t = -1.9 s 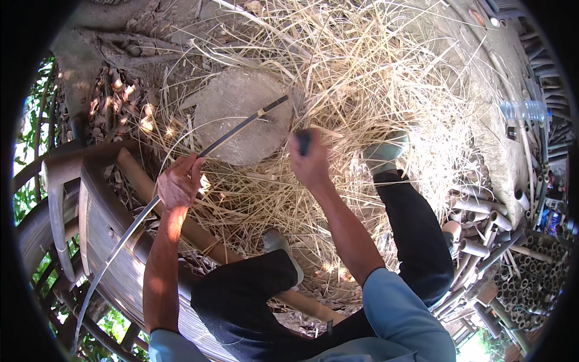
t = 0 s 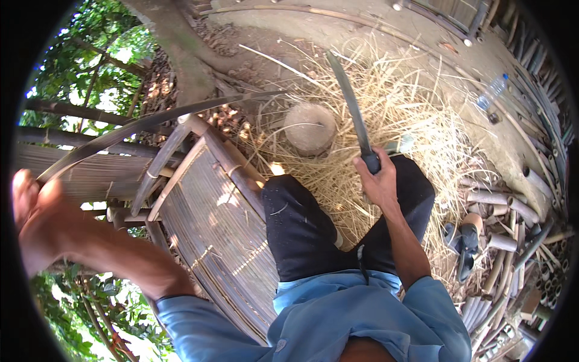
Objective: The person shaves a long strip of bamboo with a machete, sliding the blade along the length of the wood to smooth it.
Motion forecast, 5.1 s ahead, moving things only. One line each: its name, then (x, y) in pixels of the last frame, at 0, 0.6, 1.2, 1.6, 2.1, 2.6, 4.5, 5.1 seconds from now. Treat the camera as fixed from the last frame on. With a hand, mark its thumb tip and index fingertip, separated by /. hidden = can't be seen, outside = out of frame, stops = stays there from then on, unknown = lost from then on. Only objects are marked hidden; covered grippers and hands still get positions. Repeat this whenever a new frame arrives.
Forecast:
machete with black handle: (355, 116) (364, 135) (364, 70) (333, 111) (317, 142) (325, 137) (387, 67) (304, 187)
long bamboo strip: hidden (248, 207) (289, 182) (290, 167) (296, 173) (309, 153) (330, 163) (300, 180)
right hand: (353, 160)/(362, 154) (334, 138)/(339, 141) (354, 97)/(362, 95) (346, 147)/(357, 153) (323, 179)/(345, 178) (331, 166)/(357, 163) (395, 87)/(413, 100) (317, 202)/(341, 193)

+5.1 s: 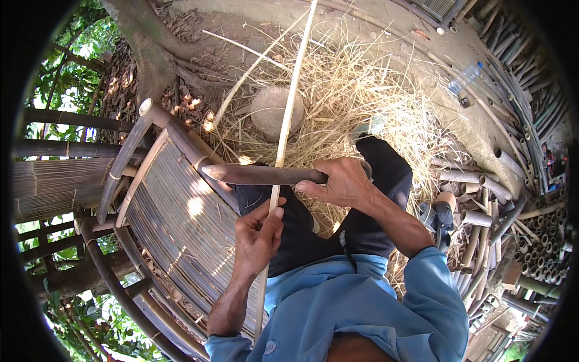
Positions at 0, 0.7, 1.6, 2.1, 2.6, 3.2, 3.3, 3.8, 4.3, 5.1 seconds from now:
machete with black handle: (282, 176) (327, 86) (284, 197) (364, 74) (324, 113) (261, 147) (267, 134) (326, 137) (285, 153) (252, 165)
long bamboo strip: (280, 167) (280, 185) (279, 173) (295, 199) (174, 214) (137, 215) (134, 223) (149, 210) (203, 173) (208, 174)
left hand: (280, 209)/(285, 201) (273, 240)/(275, 221) (273, 238)/(277, 223) (250, 300)/(255, 289) (242, 239)/(231, 224) (103, 233)/(116, 225) (91, 251)/(103, 241) (50, 291)/(55, 272) (138, 237)/(160, 200) (127, 233)/(154, 212)
right hand: (299, 190)/(321, 179) (344, 105)/(351, 122) (308, 199)/(327, 186) (362, 74)/(364, 93) (311, 117)/(310, 124) (287, 158)/(287, 150) (297, 153)/(297, 147) (327, 152)/(330, 141) (292, 167)/(301, 162) (269, 180)/(274, 175)

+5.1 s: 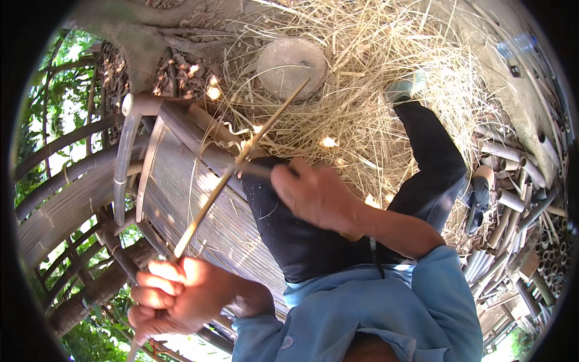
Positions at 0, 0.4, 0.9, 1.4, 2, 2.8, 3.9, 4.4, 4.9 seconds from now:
machete with black handle: (258, 170) (258, 150) (328, 100) (306, 135) (229, 216) (286, 114) (221, 188) (264, 131) (272, 134)
long bamboo strip: (194, 226) (205, 200) (224, 156) (215, 200) (229, 214) (239, 174) (238, 214) (247, 204) (240, 194)
left hand: (139, 344)/(150, 314) (130, 342)/(143, 315) (97, 321)/(106, 292) outside/(174, 336) outside/(191, 345) outside/(165, 335) outside/(214, 336) outside/(216, 333) outside/(199, 333)
right hand: (282, 187)/(288, 181) (293, 162)/(293, 155) (342, 121)/(344, 117) (316, 147)/(322, 139) (292, 208)/(295, 206) (316, 132)/(316, 129) (296, 198)/(300, 180) (316, 161)/(312, 145) (323, 153)/(314, 138)

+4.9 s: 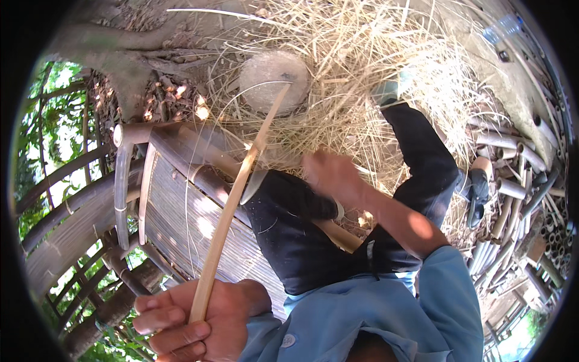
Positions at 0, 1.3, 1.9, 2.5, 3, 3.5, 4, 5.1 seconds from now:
machete with black handle: (258, 156) (258, 137) (292, 116) (297, 101) (259, 159) (284, 108) (309, 92) (342, 72)
long bamboo strip: (222, 231) (216, 232) (229, 196) (219, 204) (225, 225) (238, 195) (235, 190) (233, 163)
left hand: outside/(196, 353) outside/(192, 337) outside/(185, 349) outside/(155, 338) outside/(208, 342) outside/(195, 339) outside/(169, 331) (133, 335)/(134, 303)
right hand: (311, 169)/(300, 155) (299, 175)/(297, 164) (310, 138)/(306, 130) (314, 126)/(318, 120) (295, 184)/(297, 171) (310, 133)/(307, 126) (314, 115)/(316, 111) (343, 95)/(348, 91)

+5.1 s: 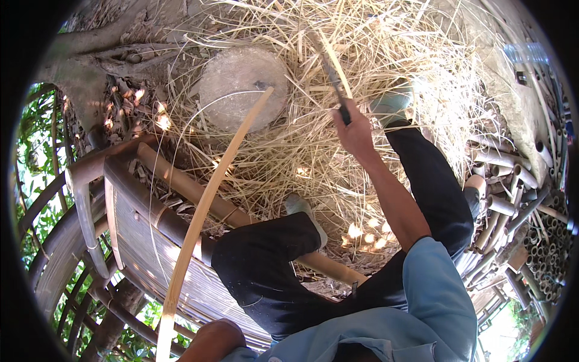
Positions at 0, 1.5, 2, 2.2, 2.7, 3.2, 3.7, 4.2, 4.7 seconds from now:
machete with black handle: (333, 80) (273, 85) (278, 83) (304, 84) (356, 48) (218, 92) (176, 230) (186, 238) (187, 236)
long bamboo strip: (194, 233) (233, 205) (227, 220) (205, 278) (230, 300) (225, 329) (232, 361) (221, 342) (217, 339)
right hand: (332, 112)/(338, 106) (288, 113)/(299, 107) (290, 118)/(302, 116) (295, 112)/(300, 112) (299, 95)/(317, 77) (212, 144)/(231, 119) (217, 253)/(214, 242) (224, 258)/(226, 249) (223, 257)/(225, 247)

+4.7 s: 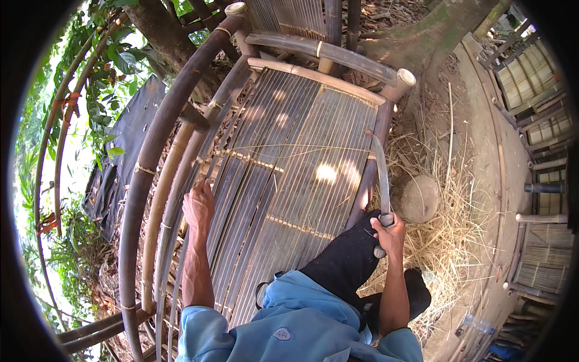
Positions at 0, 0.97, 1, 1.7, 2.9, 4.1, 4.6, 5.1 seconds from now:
machete with black handle: (384, 190) (383, 192) (383, 194) (354, 164) (462, 210) (426, 219) (420, 222) (460, 248)
long bamboo strip: (195, 204) (197, 191) (198, 193) (195, 214) (183, 226) (174, 214) (207, 149) (329, 222)
left hand: (206, 181)/(204, 180) (210, 171)/(207, 171) (212, 170)/(209, 170) (213, 191)/(196, 182) (195, 206)/(187, 204) (182, 203)/(178, 194) (197, 170)/(194, 157) (333, 226)/(344, 213)
right hand: (373, 219)/(380, 219) (373, 217)/(379, 218) (373, 218)/(379, 219) (364, 196)/(373, 185) (445, 230)/(451, 233) (412, 246)/(418, 247) (405, 246)/(412, 247) (448, 250)/(441, 245)

